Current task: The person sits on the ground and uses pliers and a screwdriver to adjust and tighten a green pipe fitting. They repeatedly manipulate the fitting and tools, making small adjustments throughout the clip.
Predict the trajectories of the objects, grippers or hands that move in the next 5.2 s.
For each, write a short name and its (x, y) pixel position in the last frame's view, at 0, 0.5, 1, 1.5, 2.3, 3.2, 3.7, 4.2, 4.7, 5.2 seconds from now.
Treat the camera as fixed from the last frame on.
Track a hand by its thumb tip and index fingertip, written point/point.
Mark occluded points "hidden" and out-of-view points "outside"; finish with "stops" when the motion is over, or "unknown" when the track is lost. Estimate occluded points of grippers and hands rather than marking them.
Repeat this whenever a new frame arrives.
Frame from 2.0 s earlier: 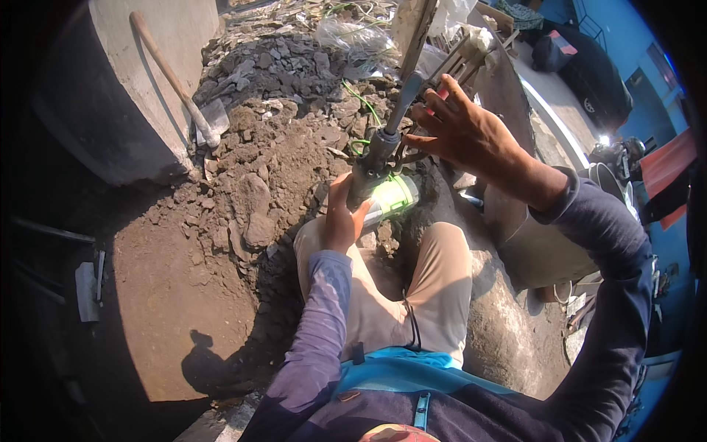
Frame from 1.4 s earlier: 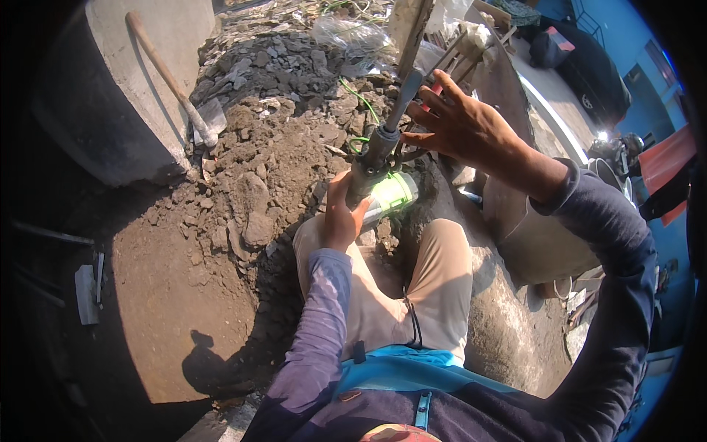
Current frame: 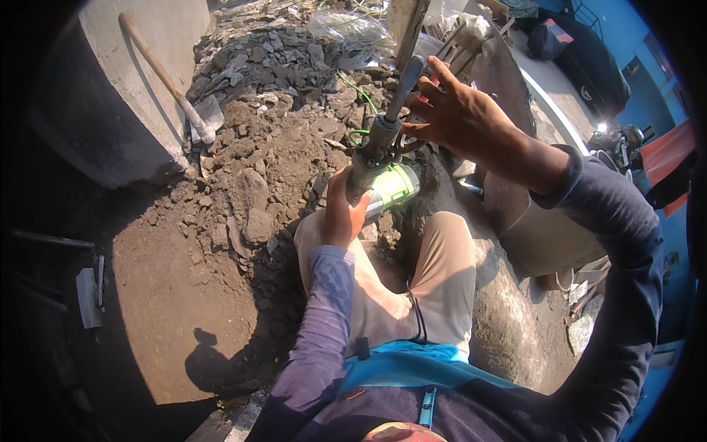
green and grey demolition hammer with chisel: (372, 164) (371, 163) (364, 166) (364, 166) (364, 166) (364, 166) (332, 183) (318, 193) (350, 192) (402, 201)
red-handled pincer pliers: (420, 116) (416, 118) (418, 121) (415, 128) (417, 121) (433, 167) (482, 231) (466, 290) (470, 281) (471, 280)
left hand: (370, 194)/(353, 167) (371, 194)/(355, 167) (387, 193)/(365, 174) (390, 138)/(420, 105) (405, 127)/(421, 108) (414, 152)/(428, 134) (265, 125)/(239, 148) (247, 141)/(236, 151) (265, 116)/(288, 127) (385, 156)/(383, 170)
right hand: (436, 122)/(408, 118) (435, 127)/(413, 123) (443, 130)/(422, 128) (441, 134)/(425, 133) (445, 116)/(427, 98) (462, 172)/(458, 151) (495, 248)/(504, 241) (465, 303)/(463, 308) (464, 293)/(467, 305) (465, 291)/(466, 303)

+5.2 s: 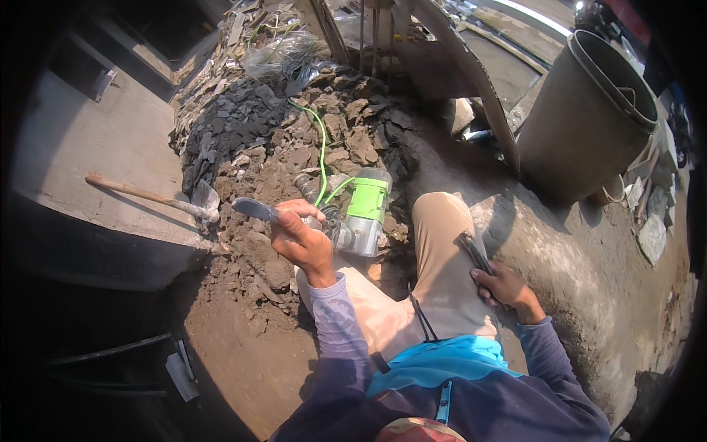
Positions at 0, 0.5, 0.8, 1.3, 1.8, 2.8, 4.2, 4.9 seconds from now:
red-handled pincer pliers: (478, 257) (479, 250) (457, 239) (457, 238) (421, 256) (445, 237) (359, 189) (350, 193)
left hand: (280, 213)/(306, 211) (346, 201)/(347, 204) (322, 211)/(321, 209) (329, 229)/(285, 229) (411, 262)/(409, 260) (424, 241)/(441, 246) (362, 204)/(378, 188) (356, 208)/(372, 186)
right hand: (475, 273)/(481, 284) (475, 263)/(481, 275) (460, 251)/(472, 261) (460, 251)/(467, 262) (426, 264)/(430, 276) (483, 209)/(480, 210) (310, 138)/(332, 130) (299, 148)/(321, 139)

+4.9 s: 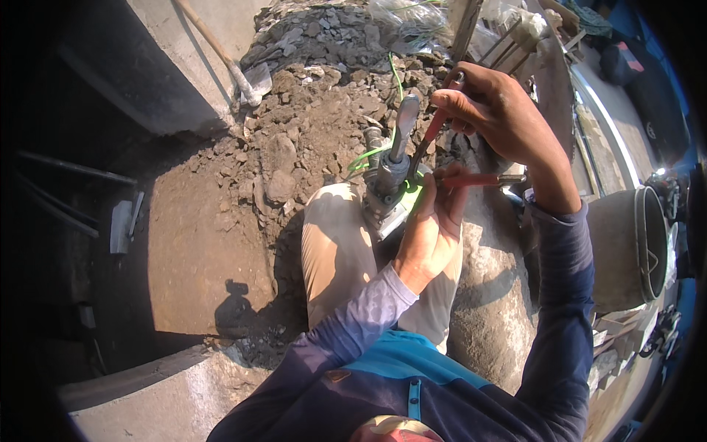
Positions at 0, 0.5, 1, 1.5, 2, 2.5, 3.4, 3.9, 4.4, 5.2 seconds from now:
left hand: (423, 177)/(446, 169) (421, 175)/(446, 165) (417, 178)/(440, 170) (420, 175)/(445, 171) (425, 204)/(362, 141) (418, 195)/(421, 146) (410, 216)/(420, 214) (420, 183)/(438, 183) (418, 182)/(432, 177) (413, 186)/(427, 178)
right hand: (438, 94)/(452, 102) (535, 82)/(427, 78) (498, 160)/(451, 64) (490, 139)/(447, 96) (464, 147)/(453, 111) (447, 128)/(450, 104) (471, 133)/(465, 92) (541, 132)/(473, 89) (562, 93)/(447, 70) (470, 145)/(440, 68)

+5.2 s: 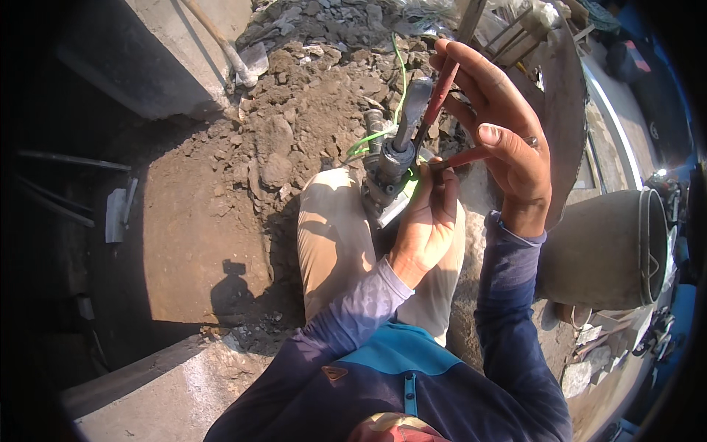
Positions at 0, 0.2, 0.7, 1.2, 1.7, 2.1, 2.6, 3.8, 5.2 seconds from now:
red-handled pincer pliers: (437, 143) (436, 143) (440, 138) (441, 137) (439, 137) (439, 139) (440, 140) (441, 139) (475, 167)
left hand: (418, 170)/(433, 162) (417, 170)/(432, 163) (420, 165)/(436, 158) (420, 165)/(435, 157) (418, 167)/(431, 159) (419, 167)/(432, 159) (418, 168)/(431, 161) (418, 168)/(431, 162) (483, 179)/(472, 125)
right hand: (493, 133)/(455, 45) (489, 134)/(455, 46) (502, 131)/(471, 43) (497, 127)/(461, 42) (487, 134)/(455, 48) (486, 127)/(470, 48) (488, 117)/(478, 43) (492, 101)/(479, 42) (505, 151)/(541, 122)

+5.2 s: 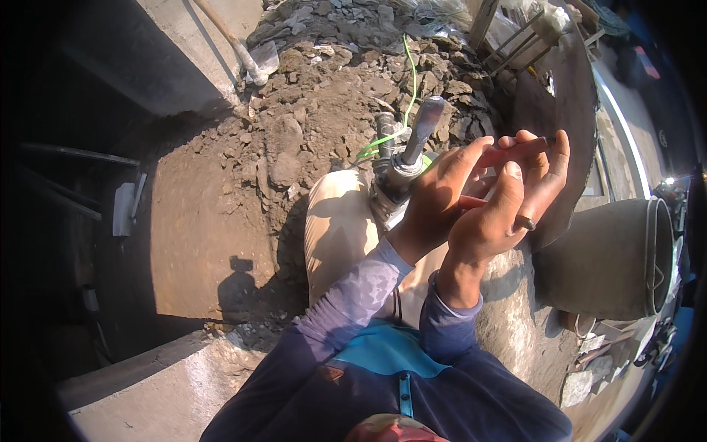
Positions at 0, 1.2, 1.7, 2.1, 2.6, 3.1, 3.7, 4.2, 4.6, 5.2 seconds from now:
red-handled pincer pliers: (486, 180) (481, 202) (453, 168) (453, 167) (458, 165) (465, 164) (480, 174) (488, 182) (484, 172) (478, 182)
left hand: (494, 192)/(484, 137) (514, 256)/(530, 242) (505, 225)/(506, 183) (507, 210)/(505, 178) (505, 202)/(505, 178) (507, 197)/(506, 173) (503, 186)/(500, 168) (495, 158)/(482, 106) (506, 163)/(491, 104) (498, 176)/(497, 119)
right hand: (517, 166)/(555, 136) (600, 121)/(581, 137) (508, 46)/(503, 78) (506, 47)/(501, 78) (511, 48)/(507, 78) (519, 53)/(512, 80) (530, 63)/(523, 91) (556, 72)/(518, 83) (612, 223)/(549, 62) (484, 165)/(521, 92)

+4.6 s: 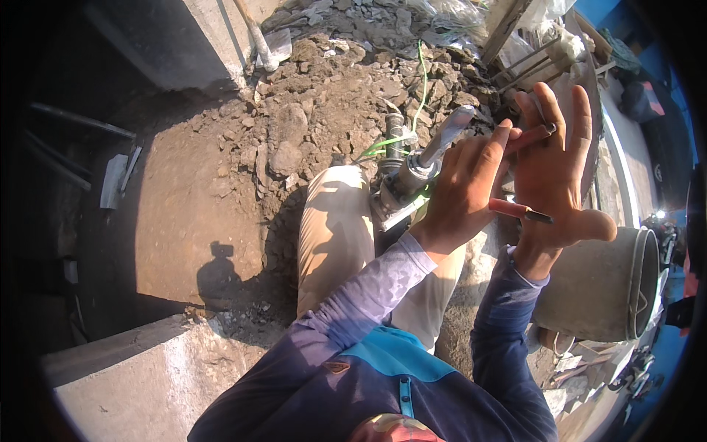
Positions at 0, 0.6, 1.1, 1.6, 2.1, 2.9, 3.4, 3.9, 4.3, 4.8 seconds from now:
red-handled pincer pliers: (495, 182) (489, 191) (487, 200) (490, 209) (497, 210) (501, 185) (497, 175) (490, 161) stops
left hand: (514, 177)/(509, 119) (504, 188)/(511, 134) (511, 203)/(516, 151) (505, 218)/(514, 179) (515, 204)/(530, 156) (503, 172)/(539, 158) (497, 165)/(531, 144) (503, 154)/(515, 120) (503, 149)/(503, 108) (499, 151)/(487, 96)
right hand: (612, 240)/(566, 88) (502, 175)/(540, 113) (506, 179)/(543, 129) (512, 183)/(553, 155) (616, 192)/(570, 125) (597, 110)/(540, 71) (577, 89)/(519, 58) (540, 72)/(507, 50) (528, 66)/(501, 47) (610, 210)/(527, 66)

